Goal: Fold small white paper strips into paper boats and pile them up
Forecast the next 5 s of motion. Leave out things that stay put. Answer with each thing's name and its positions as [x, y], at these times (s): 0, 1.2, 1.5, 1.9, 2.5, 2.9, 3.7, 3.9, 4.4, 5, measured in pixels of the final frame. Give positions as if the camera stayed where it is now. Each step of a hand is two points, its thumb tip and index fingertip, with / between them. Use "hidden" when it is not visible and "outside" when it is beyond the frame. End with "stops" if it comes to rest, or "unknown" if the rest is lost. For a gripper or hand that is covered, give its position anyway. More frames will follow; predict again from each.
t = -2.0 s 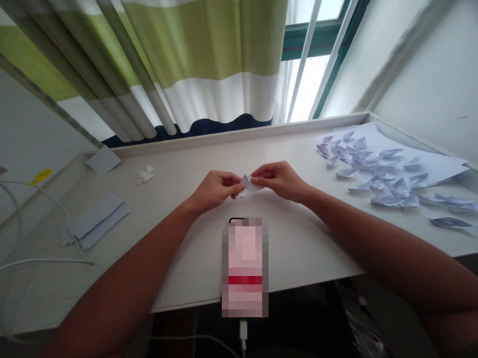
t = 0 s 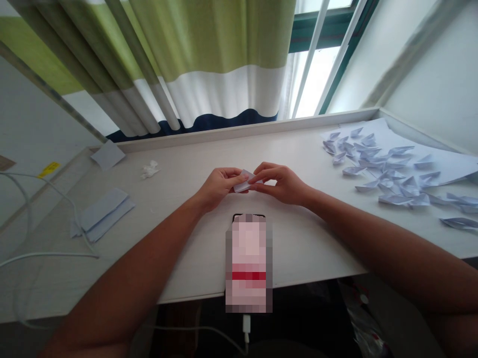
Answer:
small white folded paper boat: [243, 182] [251, 171] [250, 168] [250, 173] [248, 168] [249, 173] [251, 172] [252, 171] [250, 171] [247, 173]
left hand: [257, 177]/[252, 180] [256, 171]/[252, 174] [256, 170]/[250, 167] [259, 175]/[253, 173] [254, 167]/[248, 168] [253, 173]/[250, 173] [253, 169]/[248, 167] [254, 168]/[247, 166] [255, 171]/[249, 167] [254, 172]/[250, 169]
right hand: [250, 189]/[248, 188] [253, 169]/[254, 176] [253, 169]/[256, 170] [251, 174]/[253, 170] [254, 169]/[254, 169] [251, 173]/[258, 175] [256, 167]/[257, 173] [254, 173]/[253, 177] [253, 176]/[251, 182] [254, 173]/[254, 183]

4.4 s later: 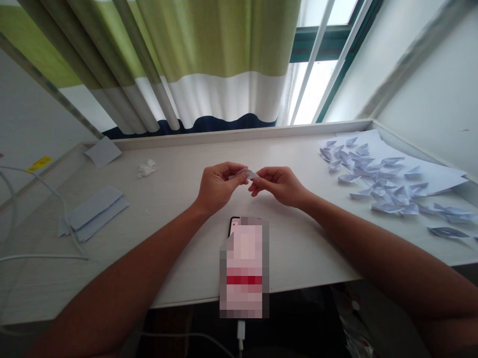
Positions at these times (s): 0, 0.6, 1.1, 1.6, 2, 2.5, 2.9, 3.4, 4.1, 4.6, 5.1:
small white folded paper boat: [249, 174] [245, 176] [248, 168] [250, 166] [250, 168] [254, 171] [256, 169] [257, 166] [254, 174] stops
left hand: [254, 174]/[248, 170] [253, 175]/[249, 172] [250, 171]/[234, 163] [248, 168]/[242, 164] [248, 171]/[245, 172] [254, 173]/[249, 172] [251, 179]/[253, 176] [244, 173]/[245, 176] [255, 181]/[251, 176] [256, 182]/[254, 173] [255, 183]/[256, 175]
right hand: [252, 179]/[250, 185] [253, 177]/[252, 186] [255, 171]/[257, 181] [256, 168]/[258, 178] [255, 168]/[254, 177] [255, 171]/[252, 178] [258, 168]/[258, 180] [256, 170]/[259, 163] [251, 179]/[252, 171] [252, 177]/[248, 171] [252, 179]/[247, 173]

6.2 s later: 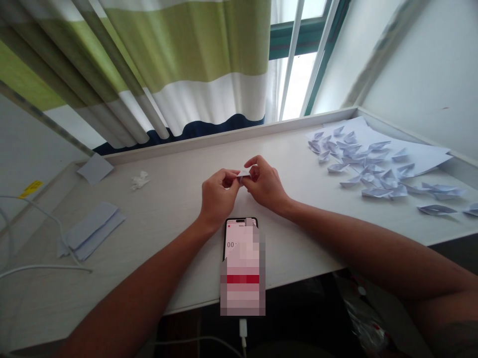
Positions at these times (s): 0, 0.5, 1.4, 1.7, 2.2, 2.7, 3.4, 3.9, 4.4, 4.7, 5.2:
small white folded paper boat: [243, 174] [235, 174] [244, 177] [246, 183] [245, 185] [239, 173] [238, 173] [241, 176] stops
left hand: [241, 179]/[241, 180] [233, 172]/[232, 173] [249, 185]/[242, 176] [251, 191]/[243, 183] [254, 189]/[242, 191] [246, 176]/[242, 182] [244, 177]/[233, 169] [246, 183]/[239, 174] [246, 182]/[239, 176] [246, 181]/[240, 177] [244, 178]/[239, 173]
right hand: [243, 179]/[245, 170] [238, 176]/[233, 174] [243, 169]/[245, 175] [241, 172]/[250, 180] [241, 179]/[250, 188] [238, 180]/[245, 184] [240, 183]/[238, 178] [242, 179]/[238, 173] [242, 178]/[240, 175] stops

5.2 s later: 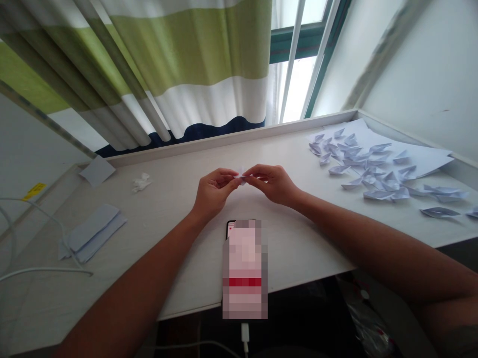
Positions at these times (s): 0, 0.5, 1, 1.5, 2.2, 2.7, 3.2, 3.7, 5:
right hand: [243, 179]/[241, 180] [243, 178]/[245, 177] [244, 177]/[247, 178] [244, 178]/[243, 174] [244, 172]/[241, 181] [243, 180]/[247, 171] [243, 179]/[242, 179] [245, 181]/[244, 178] [248, 182]/[244, 187]

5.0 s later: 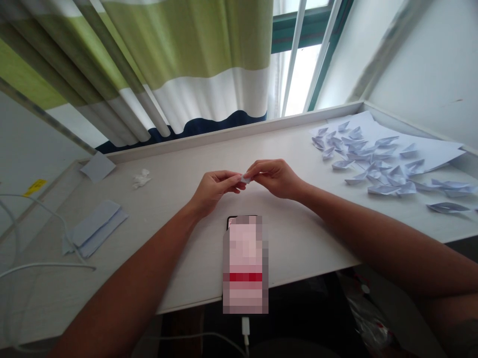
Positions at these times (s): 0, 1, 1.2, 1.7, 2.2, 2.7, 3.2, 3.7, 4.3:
small white folded paper boat: [244, 179] [246, 184] [246, 185] [246, 181] [244, 177] [240, 174] [246, 180] [240, 169] [241, 169]
left hand: [246, 177]/[244, 178] [252, 182]/[246, 184] [253, 181]/[243, 186] [251, 180]/[247, 179] [249, 178]/[244, 171] [249, 178]/[239, 169] [251, 175]/[246, 174] [237, 165]/[232, 168] [246, 172]/[233, 175]
right hand: [249, 178]/[245, 183] [241, 179]/[246, 183] [239, 180]/[247, 186] [241, 177]/[243, 178] [244, 175]/[239, 175] [240, 177]/[243, 174] [241, 175]/[244, 179] [246, 164]/[250, 168] [246, 163]/[252, 166]

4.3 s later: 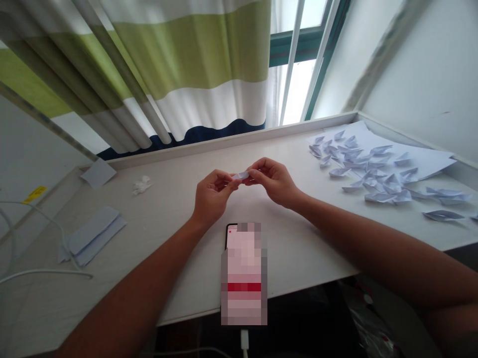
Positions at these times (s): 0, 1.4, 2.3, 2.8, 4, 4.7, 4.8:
small white folded paper boat: [240, 176] [247, 180] [244, 187] [293, 168] hidden hidden hidden
left hand: [245, 180]/[233, 182] [246, 184]/[247, 183] [241, 187]/[241, 191] [290, 168]/[289, 171] [153, 200]/[158, 204] [74, 254]/[83, 237] [75, 250]/[83, 235]
right hand: [245, 171]/[251, 173] [242, 180]/[237, 182] [246, 189]/[248, 194] [296, 166]/[300, 170] [213, 176]/[210, 182] [107, 232]/[107, 237] [106, 231]/[108, 234]

